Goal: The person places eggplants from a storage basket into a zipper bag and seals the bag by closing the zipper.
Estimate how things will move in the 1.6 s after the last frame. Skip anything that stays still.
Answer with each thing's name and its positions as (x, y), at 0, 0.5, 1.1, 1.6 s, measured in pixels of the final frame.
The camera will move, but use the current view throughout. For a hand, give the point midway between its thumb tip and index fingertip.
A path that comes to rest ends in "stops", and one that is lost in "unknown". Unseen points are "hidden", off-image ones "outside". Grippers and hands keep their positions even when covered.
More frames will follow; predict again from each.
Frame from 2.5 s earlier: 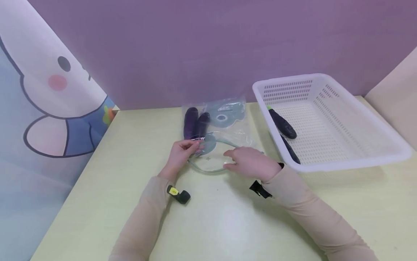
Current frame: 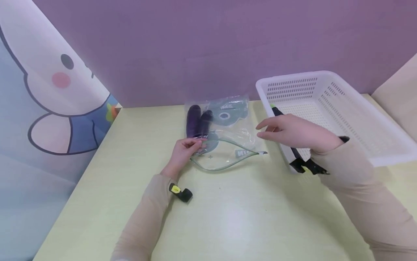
right hand: (255, 133) (269, 117) (282, 107) unknown

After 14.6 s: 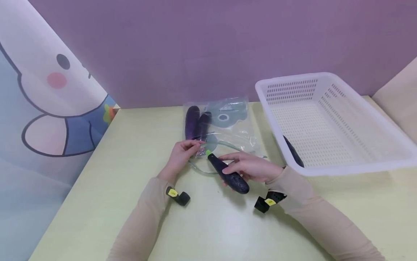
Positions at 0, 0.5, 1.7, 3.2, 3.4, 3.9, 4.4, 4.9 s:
dark eggplant with green stem: (227, 173) (227, 169) (217, 155) (215, 132) (213, 132) (211, 134) stops
left hand: (200, 146) (201, 147) (203, 151) stops
right hand: (219, 165) (220, 161) (215, 149) (215, 122) (215, 125) (211, 129) stops

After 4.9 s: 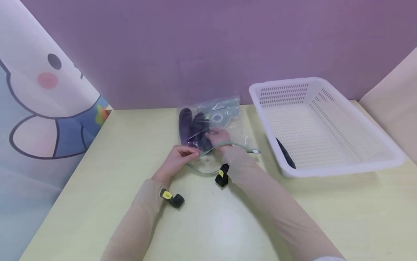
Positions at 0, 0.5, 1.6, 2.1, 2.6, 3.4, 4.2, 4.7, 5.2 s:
right hand: (207, 131) (208, 133) (213, 156) (208, 143) (207, 144) unknown

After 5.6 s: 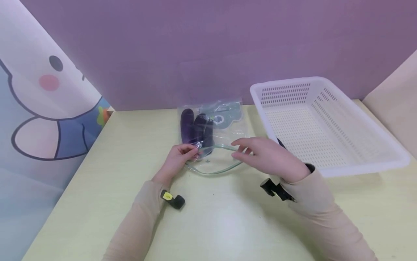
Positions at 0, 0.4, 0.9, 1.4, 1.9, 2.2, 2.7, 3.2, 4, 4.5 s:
right hand: (231, 150) (236, 151) (259, 125) (278, 117) (278, 127) (279, 128) (279, 132) (279, 135) (279, 150) (280, 153)

